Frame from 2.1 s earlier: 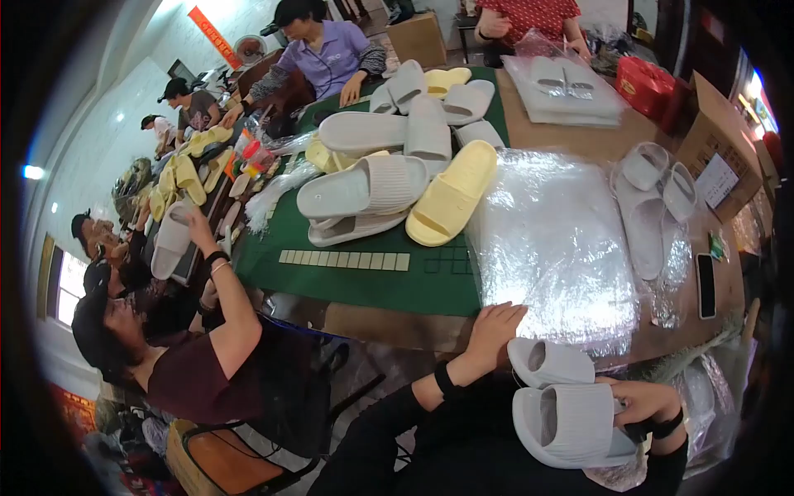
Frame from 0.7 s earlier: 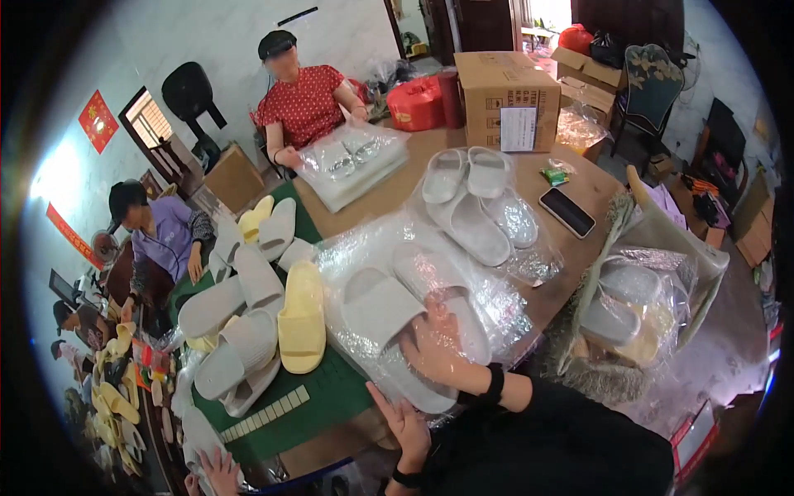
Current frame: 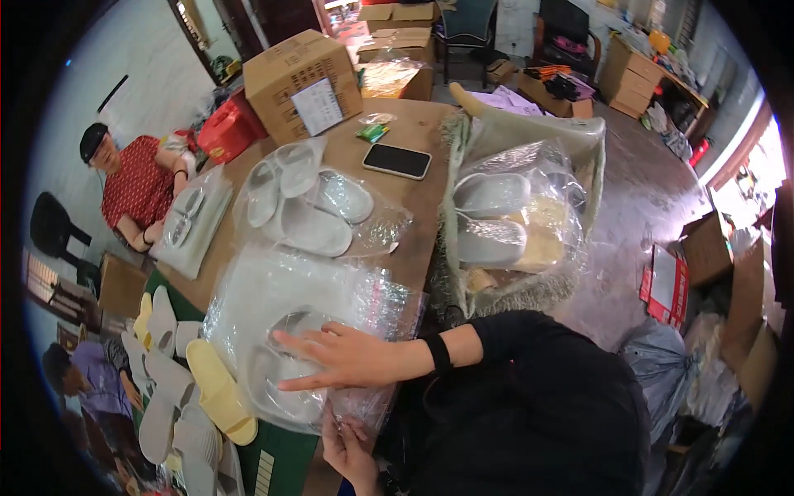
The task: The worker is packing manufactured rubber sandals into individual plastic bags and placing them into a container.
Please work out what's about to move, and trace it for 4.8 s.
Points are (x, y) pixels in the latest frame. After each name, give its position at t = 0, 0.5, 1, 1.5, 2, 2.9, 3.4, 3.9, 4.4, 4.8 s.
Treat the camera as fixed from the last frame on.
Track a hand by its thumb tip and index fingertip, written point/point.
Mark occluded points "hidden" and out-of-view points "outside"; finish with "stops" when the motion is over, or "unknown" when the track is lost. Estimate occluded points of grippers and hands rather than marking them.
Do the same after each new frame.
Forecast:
pair of gray sandals: (295, 367) (383, 190) (518, 152) (480, 185) (480, 185) (480, 185) (480, 185) (480, 185) hidden hidden
clear plastic bag: (316, 353) (406, 203) (522, 165) (492, 186) (492, 186) (492, 186) (492, 186) (492, 186) hidden hidden
green woven sack: (519, 217) (519, 217) (518, 223) (513, 224) (495, 215) (497, 257) stops
left hand: (342, 430)/(322, 410) (450, 365)/(422, 337) (474, 298)/(458, 300) (477, 300)/(482, 304) (473, 306)/(476, 295) unknown
right hand: (330, 389)/(277, 389) (497, 250)/(504, 215) (560, 140)/(547, 118) (520, 141)/(508, 127) (511, 171)/(497, 159) (367, 340)/(343, 329) (370, 348)/(340, 338) (374, 353)/(345, 349) (253, 293)/(246, 284) (266, 384)/(212, 335)

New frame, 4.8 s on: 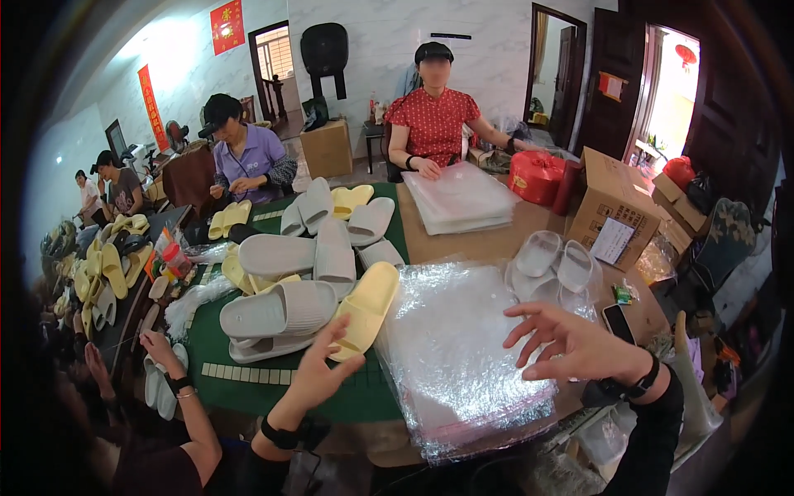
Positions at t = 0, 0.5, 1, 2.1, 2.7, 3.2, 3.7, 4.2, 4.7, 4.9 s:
pair of gray sandals: (277, 319) (277, 319) (277, 319) (283, 317) (285, 313) (248, 307) (257, 279) (254, 283) (270, 341) (273, 341)
right hand: (530, 379)/(511, 313) (647, 487)/(620, 350) (536, 447)/(490, 313) (447, 404)/(417, 389) (486, 444)/(467, 418) (460, 449)/(426, 423) (456, 458)/(424, 435) (446, 445)/(419, 426) (440, 449)/(415, 432) (442, 456)/(417, 439)

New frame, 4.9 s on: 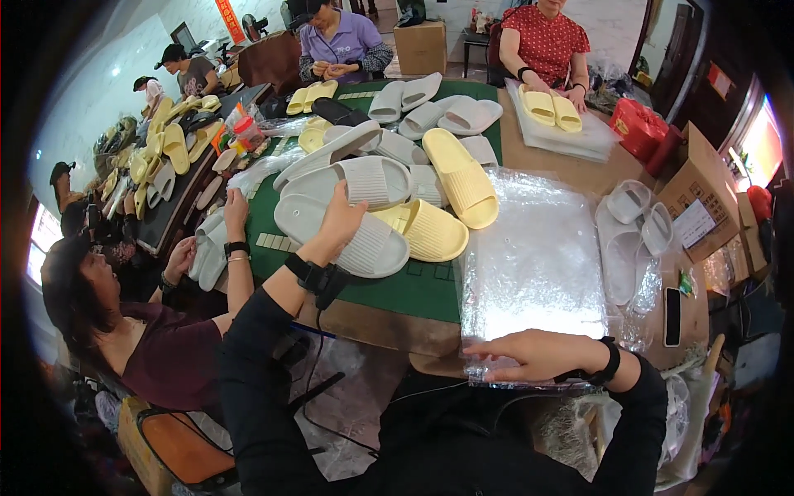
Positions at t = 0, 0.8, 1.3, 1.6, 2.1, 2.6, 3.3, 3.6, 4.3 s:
pair of gray sandals: (344, 213) (449, 251) (540, 290) (547, 299) (534, 300) (557, 319) (575, 354) (565, 354) (550, 343)
pair of yellow sandals: (439, 205) (439, 205) (439, 205) (439, 203) (428, 153) (392, 131) (436, 190) (430, 184) (302, 99)
left hand: (359, 196)/(345, 178) (464, 276)/(464, 234) (504, 272)/(498, 239) (433, 242)/(404, 210) (439, 153)/(431, 133) (405, 142)/(380, 109) (516, 326)/(519, 294) (457, 184)/(431, 166) (364, 107)/(368, 100)
right hand: (490, 377)/(470, 351) (504, 368)/(516, 290) (584, 299)/(590, 276) (534, 317)/(537, 301) (528, 308)/(539, 299) (557, 339)/(565, 312) (574, 398)/(576, 372) (563, 397)/(564, 376) (563, 372)/(563, 351)

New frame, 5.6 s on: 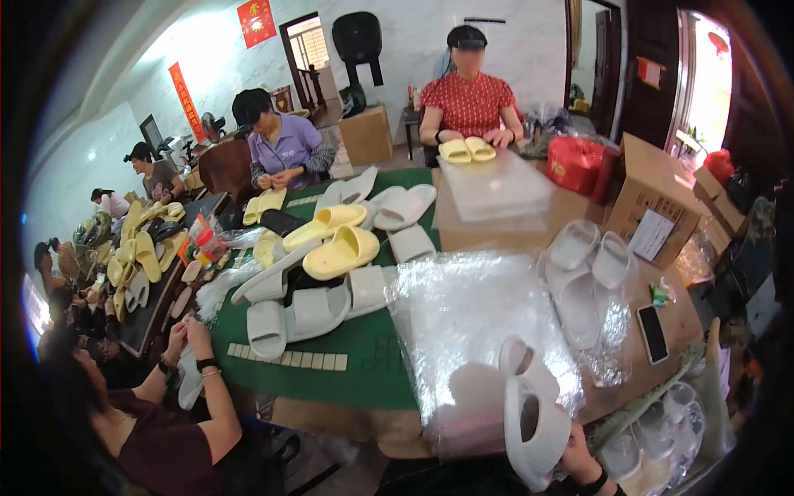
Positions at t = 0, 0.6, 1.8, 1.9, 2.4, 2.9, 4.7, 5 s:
pair of gray sandals: (533, 409) (527, 414) (502, 456) (502, 458) (497, 464) (499, 463) (519, 418) (512, 396)
clear plastic bag: (481, 345) (481, 345) (484, 338) (482, 339) (484, 340) (482, 341) (480, 362) (488, 374)
right hand: (540, 444)/(542, 418) (536, 452)/(536, 424) (536, 489)/(518, 461) (539, 492)/(519, 462) (535, 491)/(515, 473) (536, 491)/(518, 473) (512, 454)/(515, 431) (500, 436)/(512, 411)

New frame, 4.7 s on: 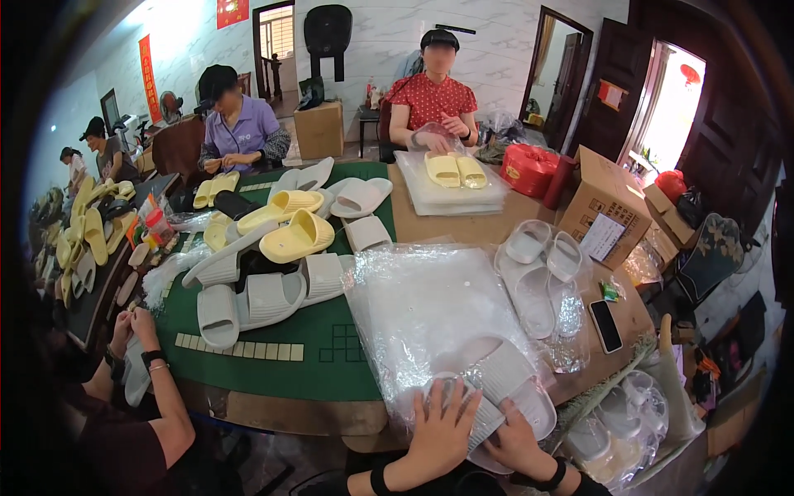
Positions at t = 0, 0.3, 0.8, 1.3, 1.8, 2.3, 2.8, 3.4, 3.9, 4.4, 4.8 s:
pair of gray sandals: (488, 403) (477, 382) (468, 335) (445, 351) (441, 356) (469, 380) (552, 286) (551, 262) (538, 250) (547, 249) (547, 249)
clear plastic bag: (447, 347) (456, 358) (464, 363) (460, 358) (460, 359) (493, 380) (561, 308) (551, 272) (544, 262) (560, 269) (560, 269)
left hand: (466, 425)/(474, 392) (481, 447)/(500, 416) (487, 481)/(502, 435) (431, 406)/(436, 393) (439, 420)/(450, 409) (469, 449)/(476, 434) (456, 447)/(469, 428) (443, 446)/(460, 435) outside outside outside
right hand: (483, 440)/(485, 416) (469, 423)/(479, 397) (461, 376)/(468, 352) (433, 378)/(444, 355) (466, 467)/(460, 466) (493, 404)/(474, 400) (548, 335)/(550, 316) (552, 264)/(550, 260) (551, 263)/(547, 260) (509, 311)/(519, 272) (522, 338)/(610, 283)

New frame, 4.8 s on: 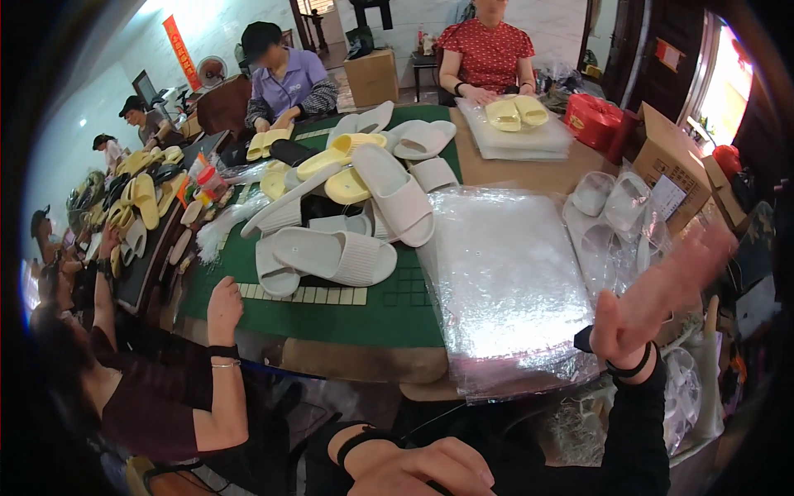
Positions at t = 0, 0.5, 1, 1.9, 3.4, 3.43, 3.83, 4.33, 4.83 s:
pair of gray sandals: (362, 227) (362, 227) (352, 221) (331, 216) (525, 281) (525, 281) (515, 285) (535, 398) (554, 383)
left hand: outside outside (360, 295)/(348, 259) (338, 311)/(357, 284) (488, 380)/(490, 355) (487, 379)/(488, 353) (488, 373)/(485, 347) (494, 369)/(490, 330) (482, 363)/(487, 329)
right hand: (597, 286)/(689, 238) (434, 287)/(426, 243) (392, 239)/(386, 197) (395, 279)/(359, 268) (514, 300)/(505, 281) (511, 309)/(502, 285) (492, 290)/(498, 273) (555, 415)/(530, 390) (541, 411)/(542, 394)

